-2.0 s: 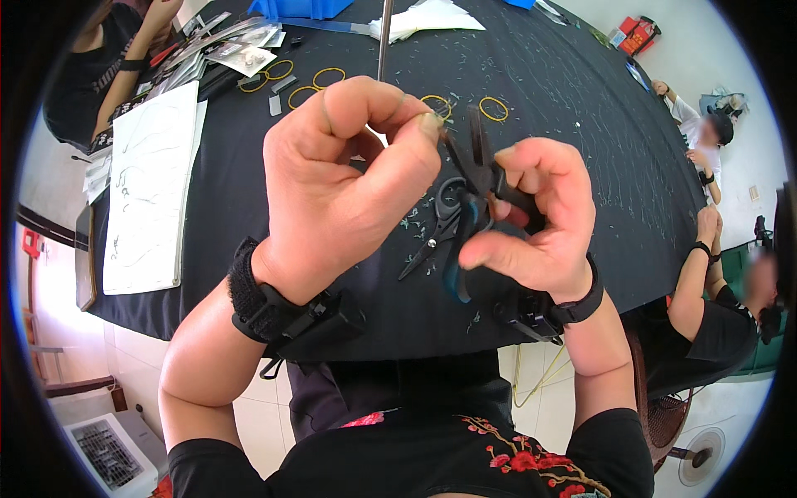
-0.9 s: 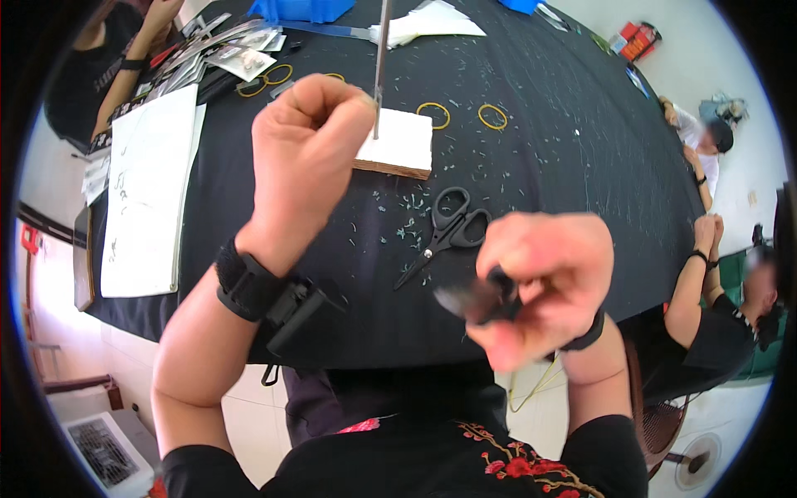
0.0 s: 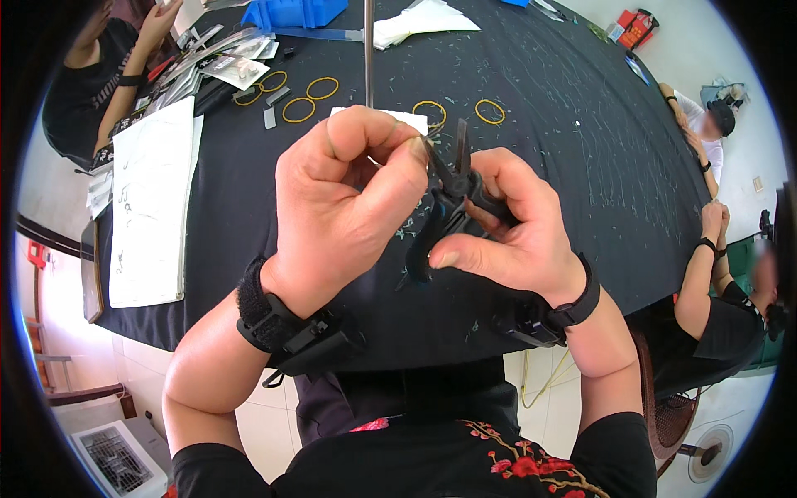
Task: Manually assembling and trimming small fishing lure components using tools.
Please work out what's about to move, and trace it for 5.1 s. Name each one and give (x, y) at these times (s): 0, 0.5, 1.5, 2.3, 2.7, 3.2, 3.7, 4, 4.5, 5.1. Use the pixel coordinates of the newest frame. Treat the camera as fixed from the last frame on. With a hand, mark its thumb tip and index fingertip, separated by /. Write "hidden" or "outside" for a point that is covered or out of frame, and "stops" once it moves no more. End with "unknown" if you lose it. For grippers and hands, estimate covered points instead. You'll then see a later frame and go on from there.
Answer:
black pliers with blue-trimmed handles: (456, 189) (474, 209) (471, 212) (455, 205) (470, 193) (457, 228) (256, 230) (280, 235) (302, 226) (302, 226)
black scissors: (415, 259) (415, 259) (415, 259) (415, 259) (415, 259) (415, 259) (433, 256) (440, 255) (451, 253) (494, 74)
bunch of small fishing hooks on green line: (427, 134) (435, 134) (442, 144) (445, 139) (442, 142) (445, 151) (335, 73) (252, 30) (323, 52) (318, 49)
left hand: (413, 151)/(411, 151) (419, 148)/(417, 148) (411, 151)/(413, 153) (412, 156)/(420, 145) (422, 159)/(424, 155) (410, 167)/(420, 166) (206, 51)/(224, 40) (246, 55)/(247, 59) (308, 75)/(319, 78) (301, 69)/(321, 66)
right hand: (431, 263)/(453, 183) (437, 266)/(452, 200) (462, 251)/(457, 226) (441, 279)/(450, 212) (448, 242)/(449, 202) (454, 254)/(452, 228) (294, 208)/(303, 179) (343, 211)/(335, 189) (498, 245)/(470, 220) (530, 127)/(473, 64)

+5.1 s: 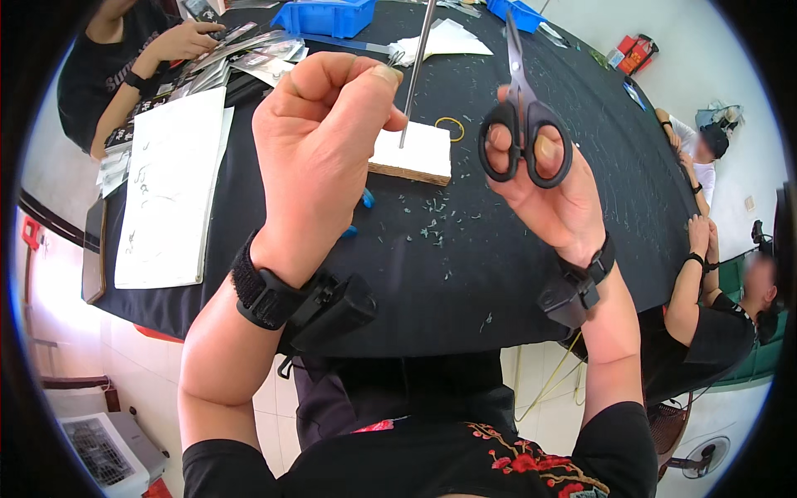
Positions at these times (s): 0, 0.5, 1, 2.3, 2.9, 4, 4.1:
black scissors: (521, 100) (477, 133) (476, 139) (469, 152) (479, 158) stops
bunch of small fishing hooks on green line: (394, 60) (430, 92) (453, 112) (450, 124) (444, 115) (458, 130) (459, 130)
left hand: (377, 73)/(393, 74) (415, 103)/(421, 97) (431, 129)/(434, 124) (437, 131)/(440, 120) (432, 124)/(438, 122) (433, 149)/(438, 127) (433, 148)/(438, 127)
right hand: (548, 143)/(502, 89) (469, 200)/(478, 127) (468, 193)/(476, 123) (465, 207)/(471, 143) (459, 205)/(467, 142) (459, 209)/(470, 136) (460, 208)/(470, 136)

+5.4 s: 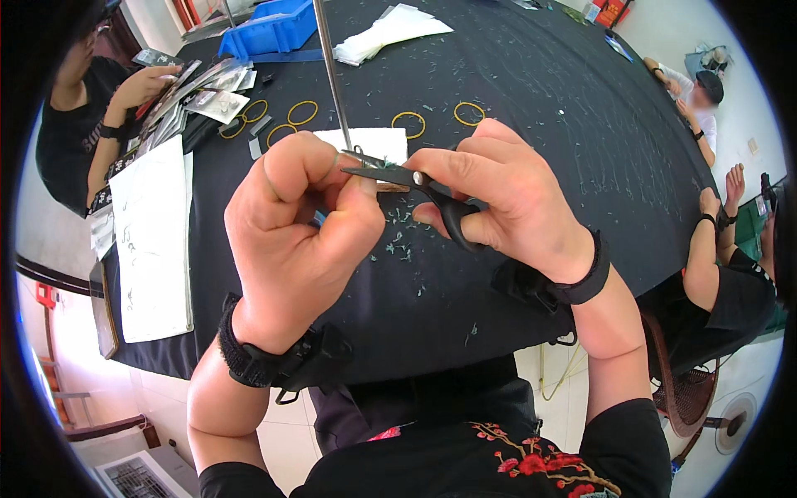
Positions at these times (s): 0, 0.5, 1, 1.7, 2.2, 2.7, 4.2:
black scissors: (423, 182) (425, 186) (450, 168) (426, 244) stops
bunch of small fishing hooks on green line: (361, 159) (362, 160) (354, 149) (429, 162) (483, 142) (582, 120) outside
left hand: (362, 183)/(345, 178) (346, 182)/(347, 183) (343, 171)/(344, 173) (408, 177)/(404, 181) (463, 200)/(443, 190) (441, 302)/(485, 204) (335, 25)/(330, 12)
right hand: (437, 212)/(423, 172) (442, 220)/(426, 180) (436, 225)/(449, 177) (442, 177)/(424, 177) (500, 145)/(478, 138) (593, 127)/(570, 127) outside

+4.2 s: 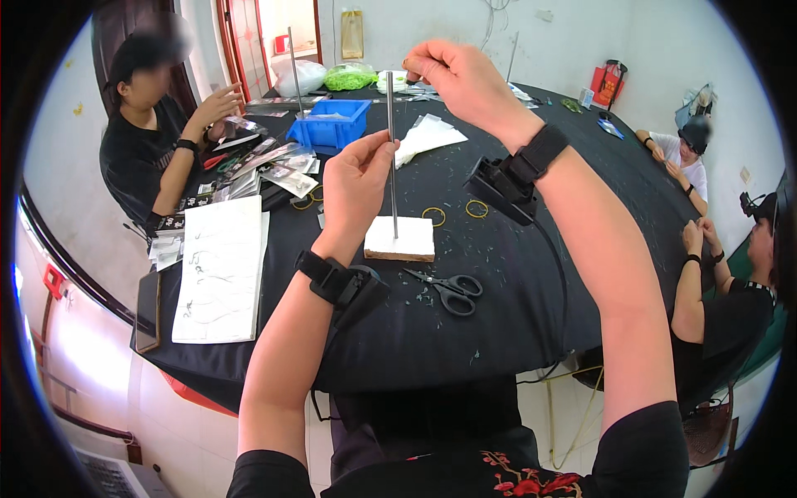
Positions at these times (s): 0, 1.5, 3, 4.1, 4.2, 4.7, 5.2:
bunch of small fishing hooks on green line: (403, 66) (393, 103) hidden hidden hidden hidden hidden
small clear plastic bag: hidden hidden hidden (419, 191) (418, 188) (440, 162) (447, 154)
left hand: (395, 147)/(389, 135) (393, 144)/(385, 120) (401, 189)/(400, 171) (406, 184)/(406, 172) (404, 185)/(405, 175) stops
right hand: (416, 63)/(412, 68) (399, 120)/(409, 123) (429, 149)/(425, 146) (412, 160)/(422, 167) (413, 160)/(417, 168) (437, 190)/(436, 194) (472, 120)/(476, 109)

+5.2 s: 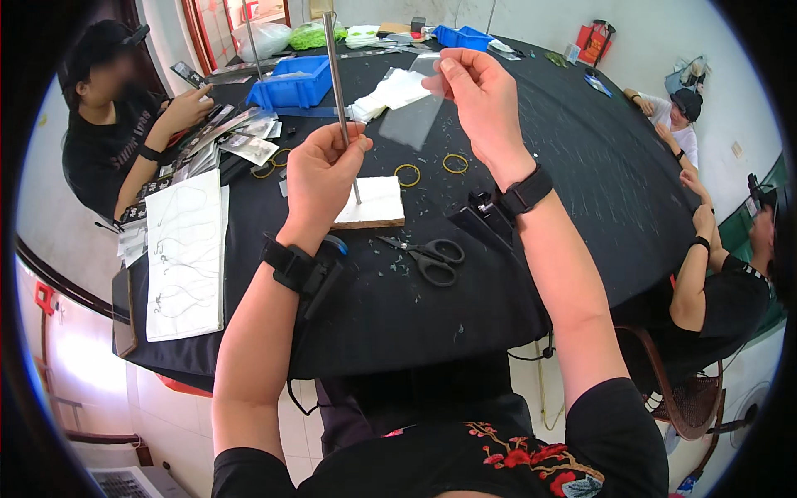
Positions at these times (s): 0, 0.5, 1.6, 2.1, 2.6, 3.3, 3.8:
small clear plastic bag: (415, 105) (396, 5) outside outside outside outside (325, 11)
right hand: (443, 65)/(448, 53) (427, 2)/outside outside outside outside outside (350, 5)/outside

